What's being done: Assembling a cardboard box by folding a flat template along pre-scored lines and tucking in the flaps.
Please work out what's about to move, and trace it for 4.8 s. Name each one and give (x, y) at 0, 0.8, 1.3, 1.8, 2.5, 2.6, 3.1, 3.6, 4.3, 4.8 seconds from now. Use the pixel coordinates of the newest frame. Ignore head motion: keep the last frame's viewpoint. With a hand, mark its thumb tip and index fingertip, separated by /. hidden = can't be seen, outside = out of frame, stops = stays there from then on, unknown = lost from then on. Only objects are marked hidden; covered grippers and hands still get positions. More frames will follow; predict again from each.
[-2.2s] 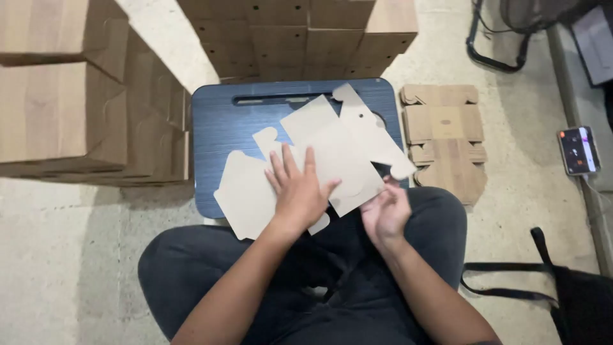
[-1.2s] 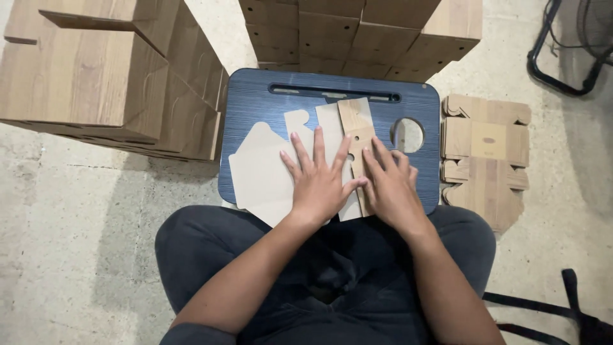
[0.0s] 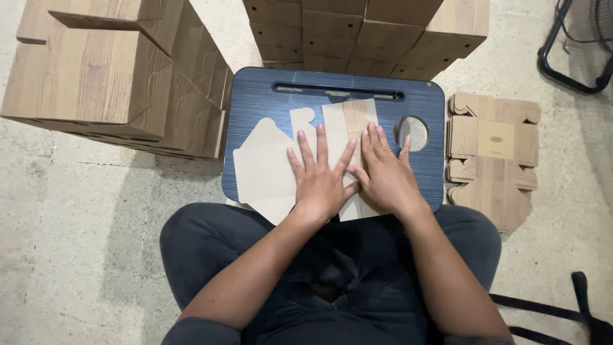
die-cut cardboard box template: (319, 163) (324, 164) (372, 159) (336, 166) (327, 162) (328, 163) (328, 162) (330, 163) (331, 164) (334, 168)
left hand: (363, 184)/(352, 141) (312, 196)/(289, 148) (354, 190)/(325, 144) (280, 109)/(291, 118) (330, 166)/(301, 125) (330, 167)/(302, 125) (331, 167)/(304, 126) (331, 168)/(303, 123) (331, 158)/(294, 124) (363, 151)/(343, 122)
right hand: (346, 168)/(363, 133) (396, 177)/(391, 154) (456, 167)/(452, 149) (416, 211)/(363, 150) (335, 215)/(351, 170) (334, 218)/(352, 173) (331, 188)/(349, 148) (334, 182)/(353, 144) (354, 181)/(359, 155) (369, 176)/(363, 157)

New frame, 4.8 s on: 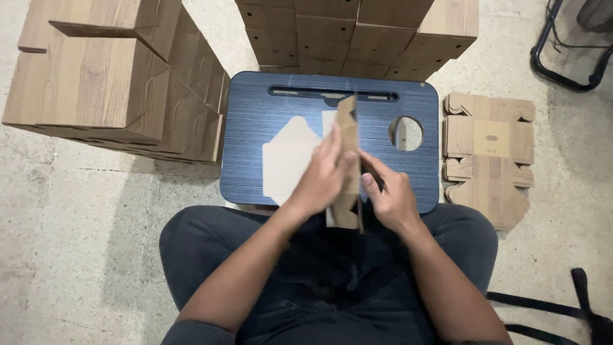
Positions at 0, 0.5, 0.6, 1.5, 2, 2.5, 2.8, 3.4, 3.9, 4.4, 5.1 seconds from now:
die-cut cardboard box template: (330, 168) (342, 165) (340, 164) (343, 152) (342, 152) (343, 152) (343, 151) (343, 152) (342, 151) (337, 148) (306, 147)
left hand: (357, 149)/(338, 122) (321, 152)/(295, 125) (297, 149)/(262, 123) (347, 167)/(338, 146) (349, 182)/(333, 146) (358, 174)/(329, 137) (358, 195)/(330, 158) (363, 181)/(330, 141) (349, 197)/(326, 145) (288, 178)/(271, 118) (368, 194)/(367, 162)
right hand: (364, 175)/(359, 156) (395, 166)/(401, 166) (394, 166)/(400, 166) (371, 160)/(386, 138) (347, 179)/(349, 147) (344, 182)/(349, 146) (344, 183)/(348, 147) (348, 182)/(348, 147) (348, 191)/(361, 142) (398, 170)/(398, 131) (396, 180)/(379, 157)

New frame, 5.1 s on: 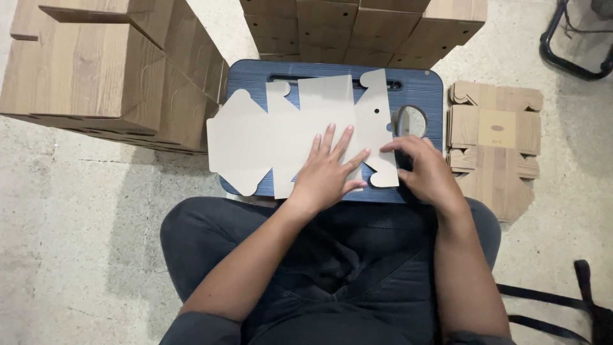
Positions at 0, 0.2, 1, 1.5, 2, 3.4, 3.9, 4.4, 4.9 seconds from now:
left hand: (369, 185)/(368, 152) (370, 183)/(368, 151) (366, 187)/(367, 161) (357, 195)/(366, 162) (364, 195)/(369, 157) (357, 198)/(355, 150) (358, 195)/(353, 146) (355, 197)/(357, 147) (334, 155)/(318, 123)
right hand: (398, 171)/(381, 147) (381, 164)/(392, 151) (387, 159)/(412, 115) (389, 159)/(401, 131) (389, 157)/(400, 132) (394, 146)/(403, 148) (377, 172)/(376, 158) (386, 150)/(400, 135) (374, 147)/(383, 144)

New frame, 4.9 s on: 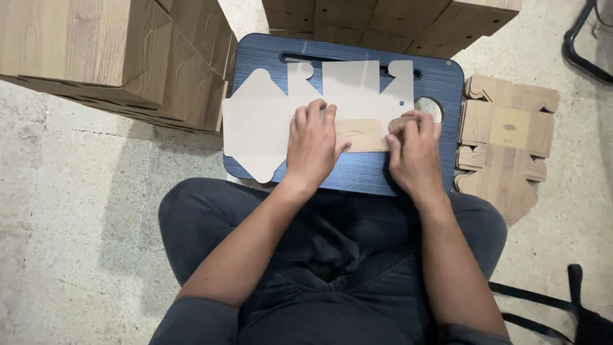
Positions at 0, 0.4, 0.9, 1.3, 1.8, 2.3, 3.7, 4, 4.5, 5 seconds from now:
die-cut cardboard box template: (321, 123) (322, 121) (322, 122) (323, 123) (333, 122) (352, 122) (352, 116) (351, 115) (372, 117) (396, 119)
left hand: (345, 143)/(332, 108) (337, 148)/(320, 104) (340, 151)/(317, 104) (347, 152)/(320, 105) (328, 160)/(326, 112) (325, 195)/(345, 133) (323, 154)/(295, 94) (334, 150)/(296, 94) (321, 177)/(321, 113) (329, 191)/(340, 127)
right hand: (388, 138)/(398, 135) (373, 145)/(397, 133) (362, 152)/(394, 133) (360, 153)/(392, 133) (391, 150)/(408, 134) (395, 156)/(393, 158) (349, 150)/(365, 141) (344, 149)/(365, 142) (374, 152)/(385, 143) (380, 151)/(399, 142)

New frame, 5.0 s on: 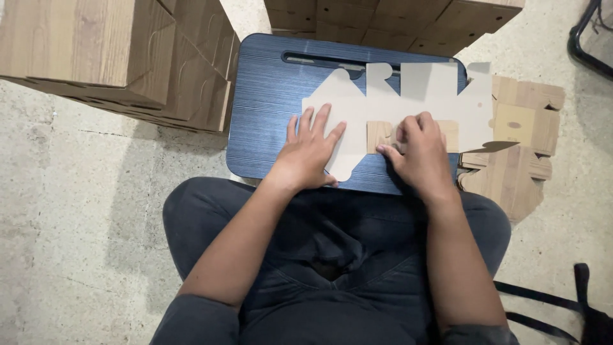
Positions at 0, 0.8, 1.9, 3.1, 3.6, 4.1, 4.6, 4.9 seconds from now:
die-cut cardboard box template: (398, 118) (398, 116) (401, 115) (382, 131) (342, 136) (343, 127) (331, 117) (332, 119)
left hand: (332, 191)/(342, 126) (341, 150)/(324, 102) (338, 156)/(303, 92) (335, 145)/(359, 136) (344, 157)/(346, 137) (344, 150)/(331, 119) (363, 165)/(365, 131) (368, 173)/(372, 136)
right hand: (382, 150)/(401, 141) (349, 155)/(370, 137) (350, 155)/(372, 134) (377, 173)/(376, 184) (415, 148)/(402, 159) (403, 146)/(404, 132) (396, 157)/(392, 137) (380, 141)/(399, 114)

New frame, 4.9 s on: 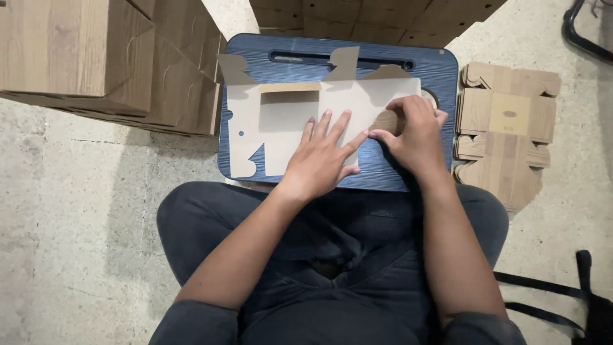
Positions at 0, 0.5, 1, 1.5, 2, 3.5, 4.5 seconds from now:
left hand: (359, 170)/(363, 133) (361, 167)/(363, 136) (367, 170)/(365, 140) (362, 174)/(361, 137) (346, 182)/(351, 122) (327, 136)/(306, 102) (334, 137)/(309, 106)
right hand: (371, 137)/(390, 109) (394, 137)/(425, 94) (393, 138)/(422, 91) (401, 136)/(424, 89) (380, 130)/(367, 124) (354, 138)/(364, 104) (349, 137)/(363, 100)

